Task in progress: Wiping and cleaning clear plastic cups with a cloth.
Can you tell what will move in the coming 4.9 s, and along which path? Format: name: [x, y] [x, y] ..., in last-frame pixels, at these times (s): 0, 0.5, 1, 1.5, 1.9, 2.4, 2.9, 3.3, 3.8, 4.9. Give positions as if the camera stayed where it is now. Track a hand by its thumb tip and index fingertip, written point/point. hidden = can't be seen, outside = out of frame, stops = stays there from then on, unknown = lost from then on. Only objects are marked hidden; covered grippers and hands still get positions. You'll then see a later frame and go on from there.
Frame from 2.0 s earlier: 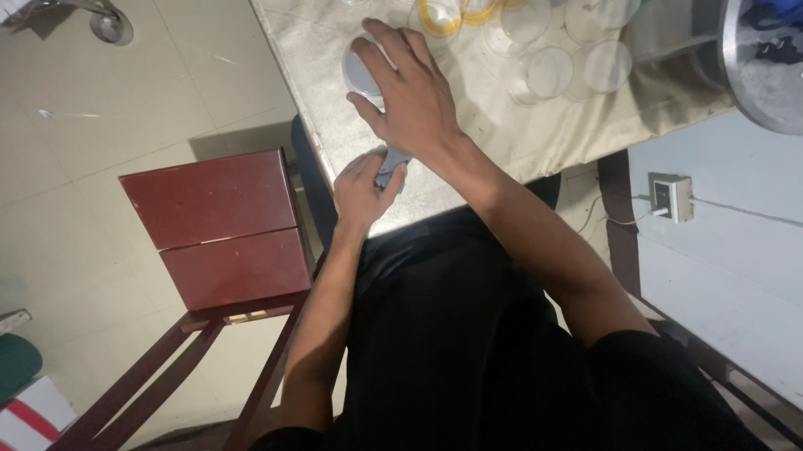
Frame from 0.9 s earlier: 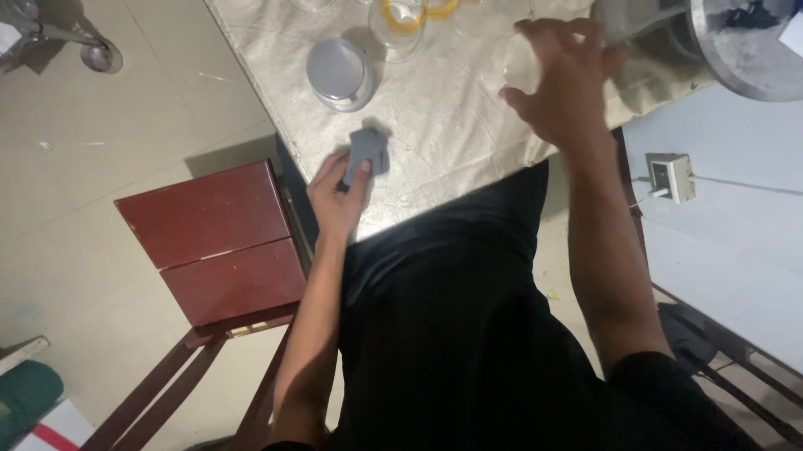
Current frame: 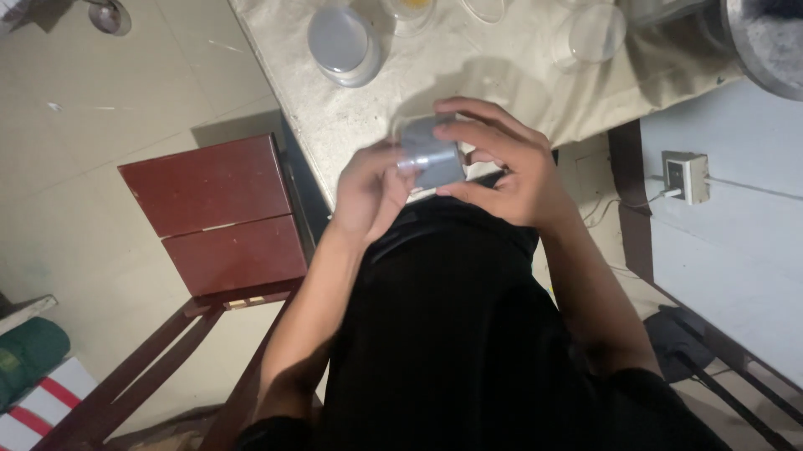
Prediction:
grey cloth: [429, 153] [449, 181] [439, 155] [429, 187] [441, 187] [437, 190] [441, 177] [442, 174] [423, 163] [403, 179]
clear plastic cup: [427, 148] [445, 168] [445, 153] [427, 183] [436, 176] [438, 175] [441, 172] [452, 174] [430, 133] [458, 165]
left hand: [410, 151]/[420, 135] [466, 201]/[458, 172] [447, 181]/[454, 147] [414, 173]/[436, 173] [454, 213]/[448, 180] [454, 232]/[451, 180] [435, 175]/[445, 171] [405, 140]/[433, 168] [447, 163]/[433, 166] [400, 203]/[398, 170]
right hand: [439, 192]/[438, 134] [458, 155]/[456, 147] [457, 189]/[458, 123] [448, 221]/[425, 164] [458, 160]/[453, 154] [470, 178]/[473, 150] [448, 230]/[447, 142] [430, 210]/[449, 140] [463, 121]/[443, 87] [434, 194]/[449, 111]

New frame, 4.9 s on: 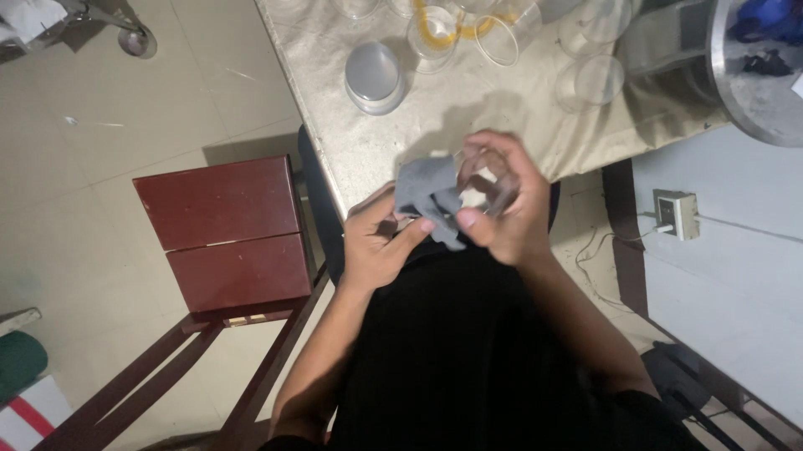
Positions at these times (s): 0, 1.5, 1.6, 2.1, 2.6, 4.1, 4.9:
grey cloth: [428, 195] [451, 220] [460, 220] [447, 212] [399, 220] [385, 169] [388, 201]
clear plastic cup: [484, 183] [484, 182] [476, 174] [478, 189] [421, 203] hidden hidden
clear plastic cup: [501, 36] [501, 36] [501, 36] [501, 36] [501, 36] [501, 36] [507, 92]
left hand: [424, 218]/[422, 188] [450, 225]/[447, 216] [456, 227]/[450, 211] [438, 228]/[446, 208] [385, 168]/[408, 189] [365, 158]/[372, 160] [381, 180]/[371, 172]
right hand: [460, 210]/[474, 135] [466, 228]/[459, 147] [485, 197]/[465, 127] [450, 227]/[484, 152] [433, 234]/[402, 207] [525, 26]/outside [527, 81]/[518, 60]

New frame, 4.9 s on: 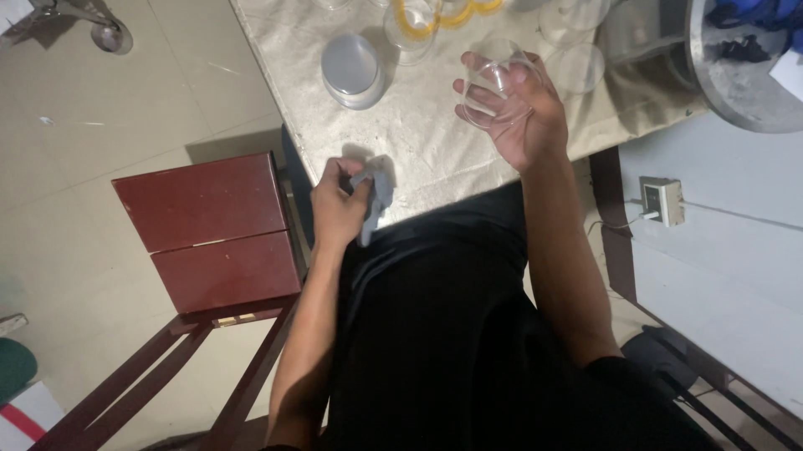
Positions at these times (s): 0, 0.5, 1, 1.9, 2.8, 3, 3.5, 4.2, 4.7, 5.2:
grey cloth: [374, 198] [374, 170] [400, 165] [403, 150] [432, 170] [430, 165] [438, 177] [444, 206] [437, 201] [432, 190]
clear plastic cup: [494, 85] [487, 98] [469, 131] [521, 110] [454, 178] [457, 169] [475, 175] [465, 185] stops
left hand: [367, 176]/[356, 169] [338, 161]/[366, 155] [389, 167]/[394, 152] [392, 193]/[403, 162] [462, 216]/[458, 197] [438, 187]/[443, 179] [428, 221]/[451, 187] [430, 246]/[450, 231] [450, 246]/[454, 214] [392, 256]/[433, 215]
right hand: [515, 73]/[505, 51] [524, 74]/[512, 81] [498, 125]/[477, 83] [605, 92]/[536, 79] [478, 139]/[445, 151] [461, 155]/[453, 134] [463, 202]/[470, 148] [503, 146]/[459, 160] [488, 154]/[438, 162] [495, 148]/[448, 161]

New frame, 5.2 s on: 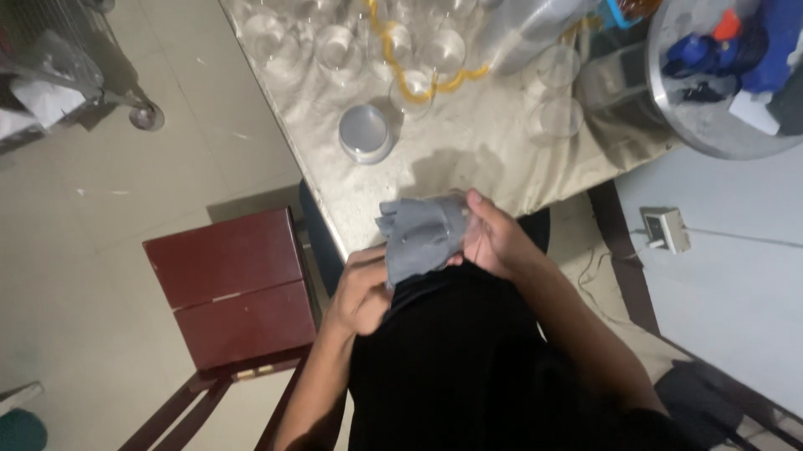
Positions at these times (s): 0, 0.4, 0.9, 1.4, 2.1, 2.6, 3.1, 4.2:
grey cloth: [419, 234] [418, 237] [396, 245] [397, 247] [426, 253] [402, 250] [399, 240] [345, 223]
clear plastic cup: [445, 228] [448, 227] [434, 227] [409, 230] [430, 240] [411, 241] [403, 230] [364, 203]
left hand: [389, 295]/[421, 255] [361, 333]/[420, 262] [402, 286]/[395, 246] [385, 237]/[398, 238] [440, 288]/[435, 249] [369, 226]/[403, 247] [389, 228]/[391, 249] [315, 214]/[341, 210]
right hand: [472, 196]/[434, 210] [479, 192]/[441, 204] [447, 267]/[445, 197] [431, 268]/[406, 257] [459, 210]/[429, 225] [426, 266]/[408, 252] [425, 202]/[402, 225] [376, 217]/[376, 184]

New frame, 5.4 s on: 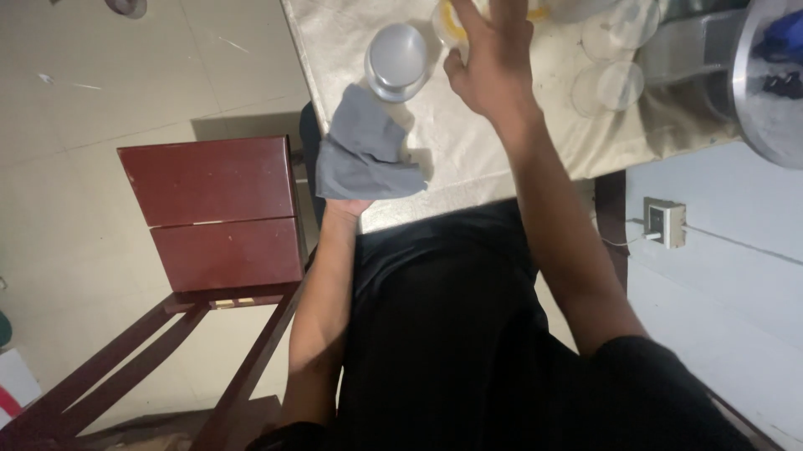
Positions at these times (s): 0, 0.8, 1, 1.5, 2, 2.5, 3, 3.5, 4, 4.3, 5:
grey cloth: [364, 153] [436, 154] [459, 155] [494, 132] [461, 151] [502, 160] [462, 199] [496, 205] [485, 211] [470, 201] [464, 200]
clear plastic cup: [457, 24] [528, 129] [535, 148] [508, 195] [513, 178] [527, 161] [490, 197] [488, 193] [508, 188] [475, 184] [475, 178]
left hand: [331, 133]/[361, 110] [363, 144]/[430, 122] [387, 162]/[460, 135] [470, 171]/[414, 111] [468, 167]/[448, 152] [491, 226]/[503, 176] [456, 223]/[470, 202] [482, 254]/[507, 224] [481, 247]/[500, 210] [472, 223]/[470, 190] [472, 234]/[450, 200]
right hand: [452, 44]/outside [554, 165]/[539, 94] [533, 174]/[531, 106] [531, 206]/[509, 129] [502, 207]/[506, 141] [545, 175]/[524, 119] [498, 223]/[491, 185] [530, 184]/[479, 180] [495, 231]/[527, 167] [455, 225]/[501, 152] [521, 171]/[474, 169]

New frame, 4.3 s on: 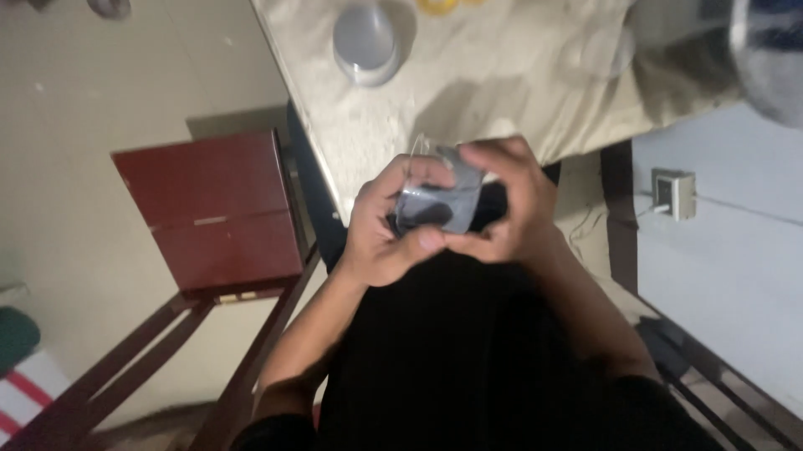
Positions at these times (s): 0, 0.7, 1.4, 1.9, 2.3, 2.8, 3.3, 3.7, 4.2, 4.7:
grey cloth: [437, 203] [432, 201] [466, 219] [467, 229] [425, 205] [426, 196] [416, 225] [380, 239] [419, 214] [397, 237]
clear plastic cup: [440, 185] [443, 179] [465, 198] [470, 204] [461, 196] [458, 193] [453, 189] [445, 178] [461, 166] [458, 167]
left hand: [438, 226]/[439, 191] [444, 235]/[417, 203] [465, 248]/[451, 225] [472, 221]/[479, 224] [475, 242]/[440, 214] [483, 250]/[463, 166] [383, 344]/[456, 175] [334, 306]/[455, 209] [449, 268]/[468, 168] [413, 304]/[466, 202]
right hand: [430, 227]/[467, 151] [488, 169]/[448, 168] [470, 239]/[474, 148] [514, 148]/[462, 179] [498, 187]/[448, 165] [484, 199]/[456, 157] [456, 230]/[470, 152] [447, 222]/[465, 156] [468, 212]/[482, 128] [457, 205]/[475, 148]

